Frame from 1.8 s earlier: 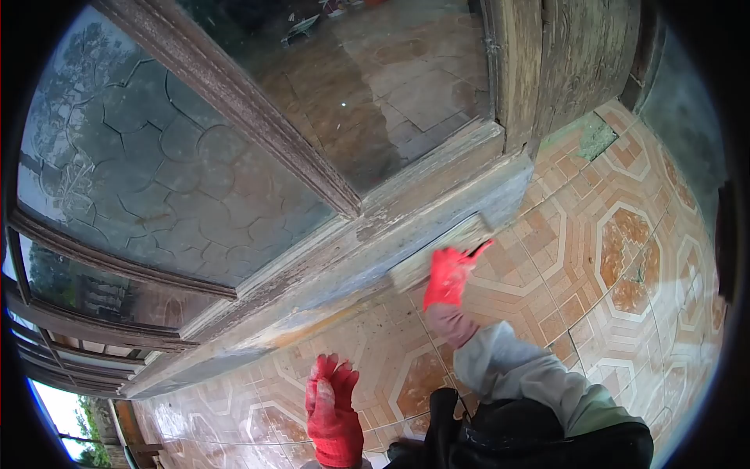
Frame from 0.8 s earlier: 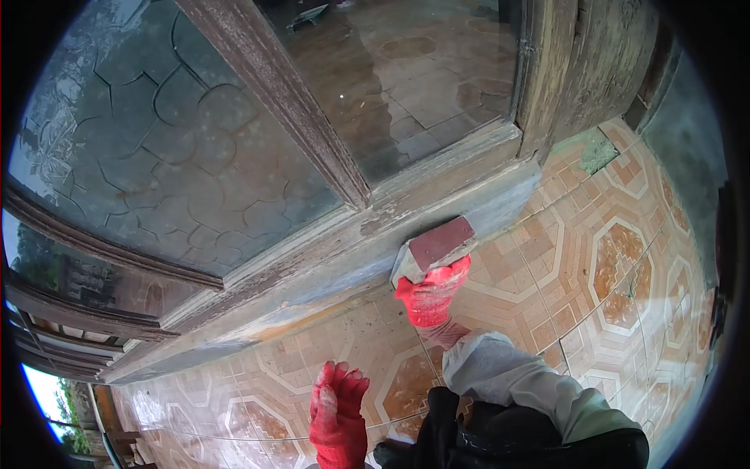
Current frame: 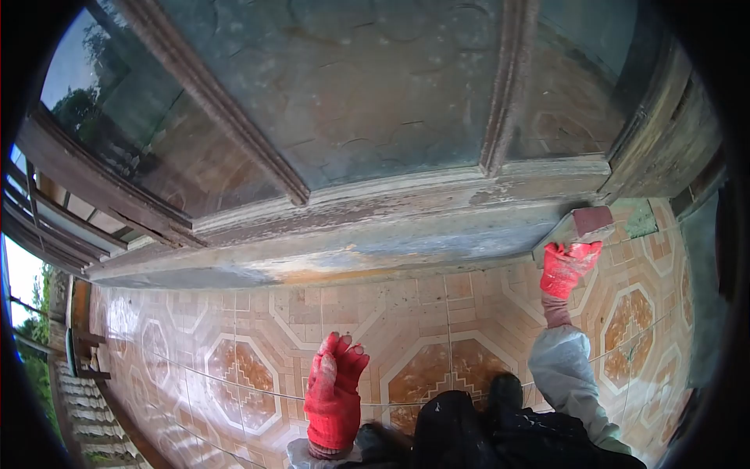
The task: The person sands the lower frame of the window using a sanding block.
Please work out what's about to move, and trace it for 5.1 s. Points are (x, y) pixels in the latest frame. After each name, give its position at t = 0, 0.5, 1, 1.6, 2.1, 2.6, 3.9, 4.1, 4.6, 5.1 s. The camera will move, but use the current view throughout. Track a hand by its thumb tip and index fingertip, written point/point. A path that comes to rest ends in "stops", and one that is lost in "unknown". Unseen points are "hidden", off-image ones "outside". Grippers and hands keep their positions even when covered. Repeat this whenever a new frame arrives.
wooden sanding block with reddish sandpaper: (577, 232) (297, 265) (522, 241) (384, 257) (305, 263) (433, 262) (265, 274) (326, 268) (330, 269) (509, 250)
left hand: (324, 360)/(334, 337) (293, 379)/(308, 354) (296, 372)/(312, 347) (279, 382)/(293, 357) (273, 380)/(290, 356) (268, 373)/(283, 351) (252, 387)/(265, 363) (256, 383)/(268, 361) (265, 380)/(281, 357) (350, 366)/(336, 344)
right hand: (542, 246)/(580, 232) (294, 279)/(275, 267) (497, 267)/(528, 243) (377, 268)/(362, 265) (323, 283)/(317, 270) (418, 266)/(395, 267) (260, 291)/(243, 292) (317, 281)/(298, 283) (318, 281)/(299, 280) (492, 262)/(474, 268)

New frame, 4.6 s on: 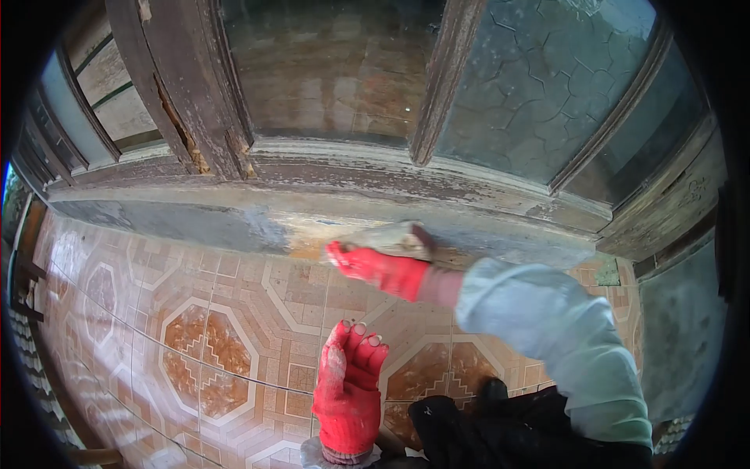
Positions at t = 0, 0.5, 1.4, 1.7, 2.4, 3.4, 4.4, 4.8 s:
wooden sanding block with reddish sandpaper: (379, 244) (533, 261) (553, 268) (573, 270) (583, 252) (420, 249) (489, 254) (501, 264)
left hand: (326, 352)/(342, 325) (426, 336)/(427, 309) (478, 280)/(500, 267) (474, 304)/(489, 281) (489, 344)/(503, 308) (466, 346)/(471, 313) (448, 339)/(440, 309) (451, 342)/(438, 312)
right hand: (361, 254)/(340, 248) (519, 268)/(501, 272) (559, 273)/(585, 271) (581, 261)/(593, 272) (575, 253)/(599, 254) (401, 249)/(386, 240) (486, 266)/(459, 256) (482, 276)/(476, 262)

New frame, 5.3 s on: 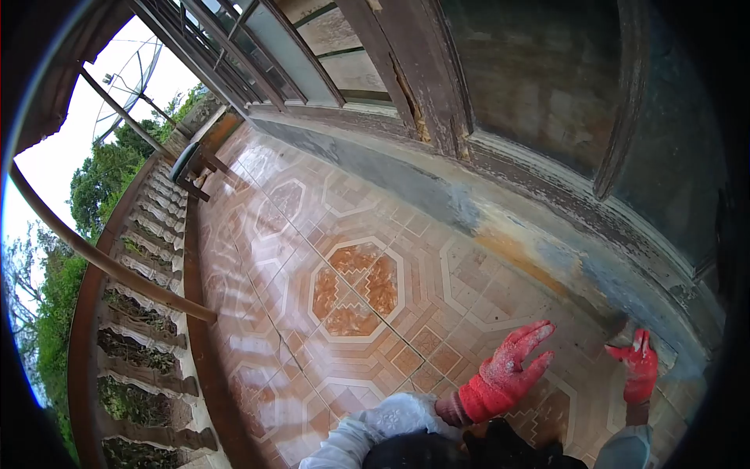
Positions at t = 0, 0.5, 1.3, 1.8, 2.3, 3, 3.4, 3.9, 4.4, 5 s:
wooden sanding block with reddish sandpaper: (642, 346) (570, 283) (582, 292) (633, 337) (685, 362) (682, 380) (677, 386) (666, 378) (670, 378) (671, 383)
left hand: (546, 361)/(551, 328) (540, 362)/(549, 332) (535, 367)/(542, 337) (545, 373)/(557, 344) (578, 332)/(603, 316) (626, 317)/(643, 312) (629, 311)/(645, 307) stops
right hand: (627, 351)/(632, 332) (557, 286)/(534, 272) (575, 285)/(543, 281) (618, 337)/(613, 320) (670, 343)/(697, 361) unknown

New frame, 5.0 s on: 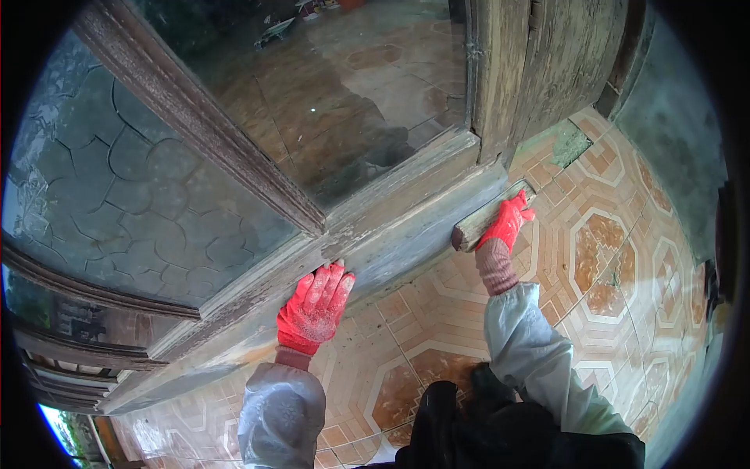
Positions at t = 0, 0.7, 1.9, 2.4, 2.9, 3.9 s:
wooden sanding block with reddish sandpaper: (493, 215) (434, 245) (317, 316) (391, 282) (511, 211) (398, 277)
left hand: (339, 295)/(344, 278) (339, 298)/(347, 276) (343, 401)/(338, 378) outside (362, 465)/(331, 461) (354, 456)/(331, 447)
right hand: (509, 197)/(530, 197) (441, 251)/(471, 232) (312, 333)/(280, 351) (382, 304)/(375, 295) (490, 244)/(485, 232) (390, 280)/(368, 296)

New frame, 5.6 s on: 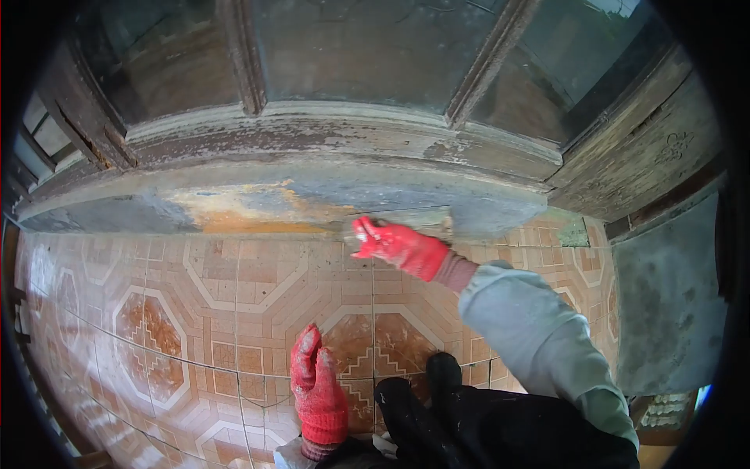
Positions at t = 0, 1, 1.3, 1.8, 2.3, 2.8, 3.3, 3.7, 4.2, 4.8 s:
wooden sanding block with reddish sandpaper: (397, 230) (480, 227) (480, 228) (537, 224) (528, 219) (397, 205) (460, 218) (184, 207) (325, 209) (327, 230)
left hand: (321, 355)/(313, 333) (336, 330)/(331, 303) (349, 341)/(336, 313) (325, 341)/(321, 317) (332, 342)/(330, 320) (334, 351)/(330, 328) (288, 360)/(279, 338) (248, 367)/(240, 344) (236, 363)/(231, 341) (232, 380)/(223, 356)
right hand: (387, 227)/(362, 228) (461, 231)/(461, 217) (462, 231)/(484, 218) (529, 208)/(562, 214) (508, 210)/(557, 218) (364, 206)/(339, 194) (439, 231)/(434, 206) (150, 190)/(148, 198) (296, 221)/(297, 232) (295, 236)/(295, 252)

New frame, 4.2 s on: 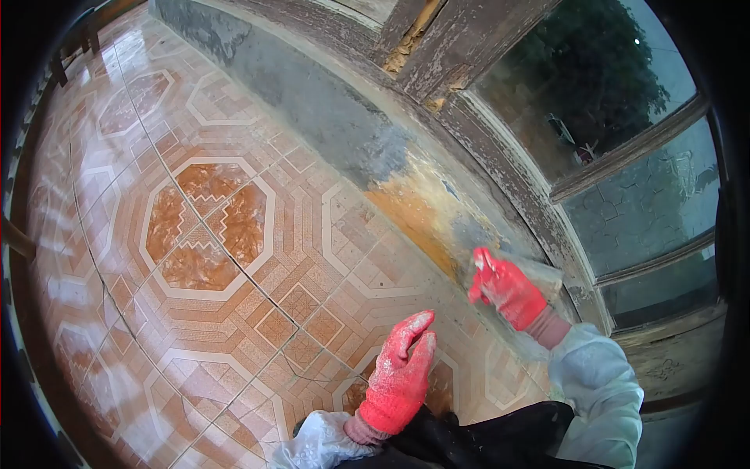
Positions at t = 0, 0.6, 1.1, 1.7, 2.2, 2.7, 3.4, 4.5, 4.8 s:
wooden sanding block with reddish sandpaper: (517, 277) (511, 290) (411, 187) (406, 191) (510, 303) (437, 201) (403, 178) (535, 341) (504, 315)
left hand: (427, 339)/(428, 318) (422, 352)/(422, 327) (416, 342)/(415, 320) (421, 340)/(419, 318) (432, 338)/(433, 318) (407, 329)/(407, 310) (414, 326)/(413, 309) (450, 347)/(445, 330) (474, 359)/(470, 344)
right hand: (492, 268)/(478, 272) (485, 275)/(470, 284) (374, 181)/(362, 165) (374, 171)/(363, 157) (482, 288)/(465, 287) (434, 194)/(413, 189) (427, 180)/(410, 172) (519, 340)/(511, 333) (488, 299)/(474, 293)

